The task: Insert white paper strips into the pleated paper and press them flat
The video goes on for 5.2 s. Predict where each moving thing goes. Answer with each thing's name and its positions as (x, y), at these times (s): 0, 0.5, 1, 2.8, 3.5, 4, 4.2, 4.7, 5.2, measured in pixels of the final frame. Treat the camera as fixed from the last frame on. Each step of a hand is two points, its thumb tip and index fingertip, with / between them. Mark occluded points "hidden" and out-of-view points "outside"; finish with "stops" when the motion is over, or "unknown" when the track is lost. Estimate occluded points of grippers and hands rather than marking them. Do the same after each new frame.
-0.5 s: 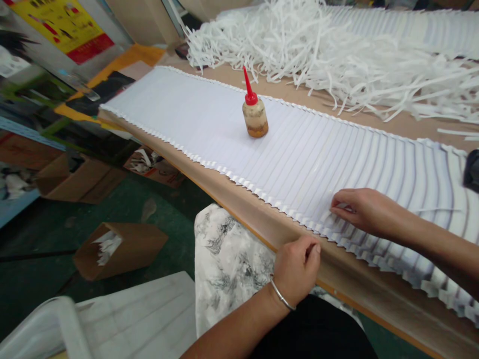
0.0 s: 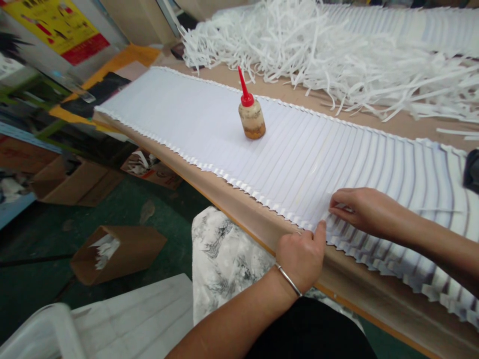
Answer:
white paper strip: (423, 209) (342, 187) (340, 185) hidden hidden hidden hidden hidden hidden
white paper strip: hidden hidden hidden hidden (341, 256) (420, 225) (412, 218) (324, 208) (335, 191)
left hand: (316, 243)/(322, 222) (315, 245)/(321, 223) (314, 247)/(321, 223) (308, 248)/(326, 236) (337, 269)/(346, 269) (314, 245)/(315, 253) (308, 243)/(312, 247) (308, 241)/(316, 224) (308, 242)/(313, 219)
right hand: (332, 210)/(335, 214) (355, 163)/(359, 165) (351, 162)/(355, 164) (373, 118)/(370, 123) (341, 271)/(330, 272) (334, 228)/(337, 233) (327, 211)/(330, 214) (326, 203)/(328, 207) (348, 171)/(351, 173)

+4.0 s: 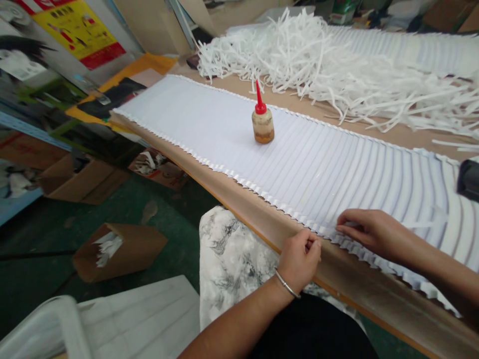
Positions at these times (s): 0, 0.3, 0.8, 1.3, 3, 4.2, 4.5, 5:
white paper strip: (416, 224) (409, 219) (328, 209) (338, 193) (336, 180) hidden hidden hidden
white paper strip: hidden hidden hidden hidden hidden (365, 124) (390, 187) (333, 245)
left hand: (319, 242)/(319, 250) (313, 241)/(316, 245) (313, 239)/(320, 223) (312, 240)/(317, 220) (307, 243)/(316, 221) (307, 244)/(323, 227) (343, 245)/(353, 231) (330, 250)/(330, 261)
right hand: (338, 227)/(340, 232) (331, 212)/(333, 215) (329, 204)/(331, 208) (350, 176)/(353, 178) (352, 142)/(357, 143) (376, 123)/(375, 131) (392, 202)/(387, 201) (336, 246)/(335, 251)

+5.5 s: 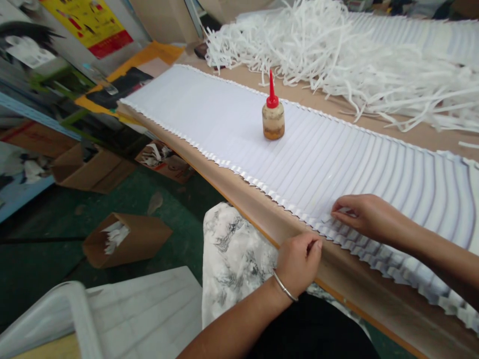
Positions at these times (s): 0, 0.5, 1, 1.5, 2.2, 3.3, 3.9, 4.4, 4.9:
white paper strip: (333, 216) (330, 211) (341, 193) (341, 187) (345, 174) hidden hidden hidden hidden
white paper strip: hidden hidden hidden hidden hidden (369, 116) (438, 130) (413, 220) (397, 217)
left hand: (320, 243)/(325, 248) (318, 237)/(324, 218) (318, 236)/(323, 218) (317, 237)/(323, 219) (312, 238)/(322, 219) (306, 235)/(319, 220) unknown
right hand: (334, 214)/(335, 217) (332, 208)/(334, 213) (350, 180)/(353, 183) (353, 171)/(355, 173) (368, 138)/(370, 140) (374, 119)/(374, 120) (436, 144)/(431, 152) (418, 239)/(395, 235) (340, 261)/(333, 255)

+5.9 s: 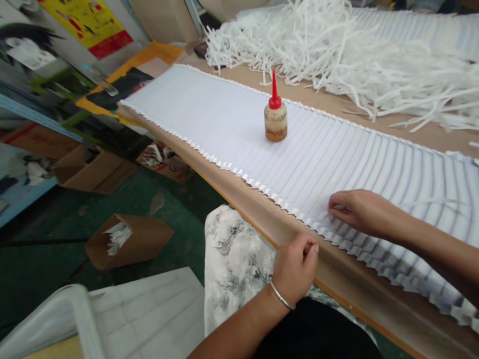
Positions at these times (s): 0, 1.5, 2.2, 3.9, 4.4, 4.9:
white paper strip: (423, 203) (346, 178) (342, 173) hidden hidden hidden
white paper strip: hidden hidden hidden (414, 125) (403, 201) (366, 239)
left hand: (316, 248)/(319, 252) (314, 237)/(320, 218) (312, 237)/(319, 218) (311, 245)/(326, 225) (381, 256)/(391, 238) (335, 257)/(337, 268)
right hand: (333, 210)/(334, 214) (351, 167)/(355, 168) (368, 135)/(368, 140) (428, 104)/(416, 113) (385, 253)/(368, 250) unknown

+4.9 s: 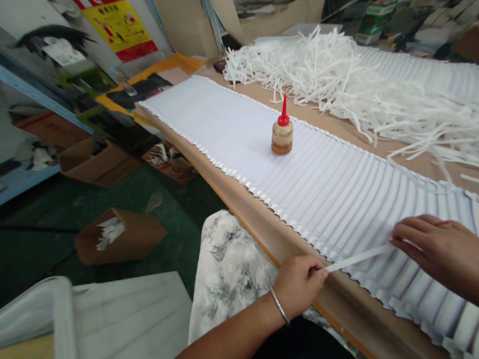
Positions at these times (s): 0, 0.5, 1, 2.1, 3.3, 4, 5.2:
white paper strip: (361, 257) (323, 244) (319, 218) (331, 197) (334, 184) (333, 186) hidden
black flexible pressing pad: (476, 209) (476, 209) (476, 209) (476, 209) (476, 209) (476, 209) outside
left hand: (329, 274)/(330, 284) (320, 254)/(320, 261) (310, 250)/(317, 250) (305, 245)/(312, 227) (299, 245)/(311, 228) (305, 232)/(310, 222) (438, 290)/(441, 290)

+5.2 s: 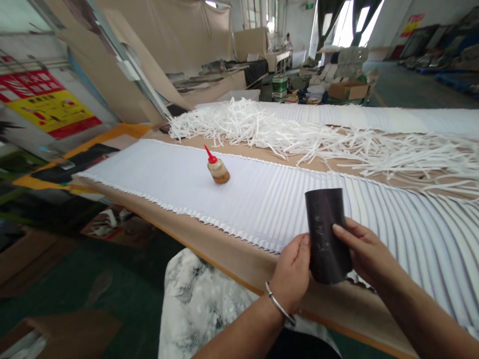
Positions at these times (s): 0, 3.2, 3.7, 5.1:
black flexible pressing pad: (328, 235) (291, 168) (296, 187) hidden
left hand: (308, 236)/(321, 237) (273, 259)/(272, 239) (272, 260)/(267, 237) (421, 347)/(416, 300)
right hand: (331, 227)/(322, 224) (287, 162)/(280, 162) (297, 195)/(287, 190) unknown

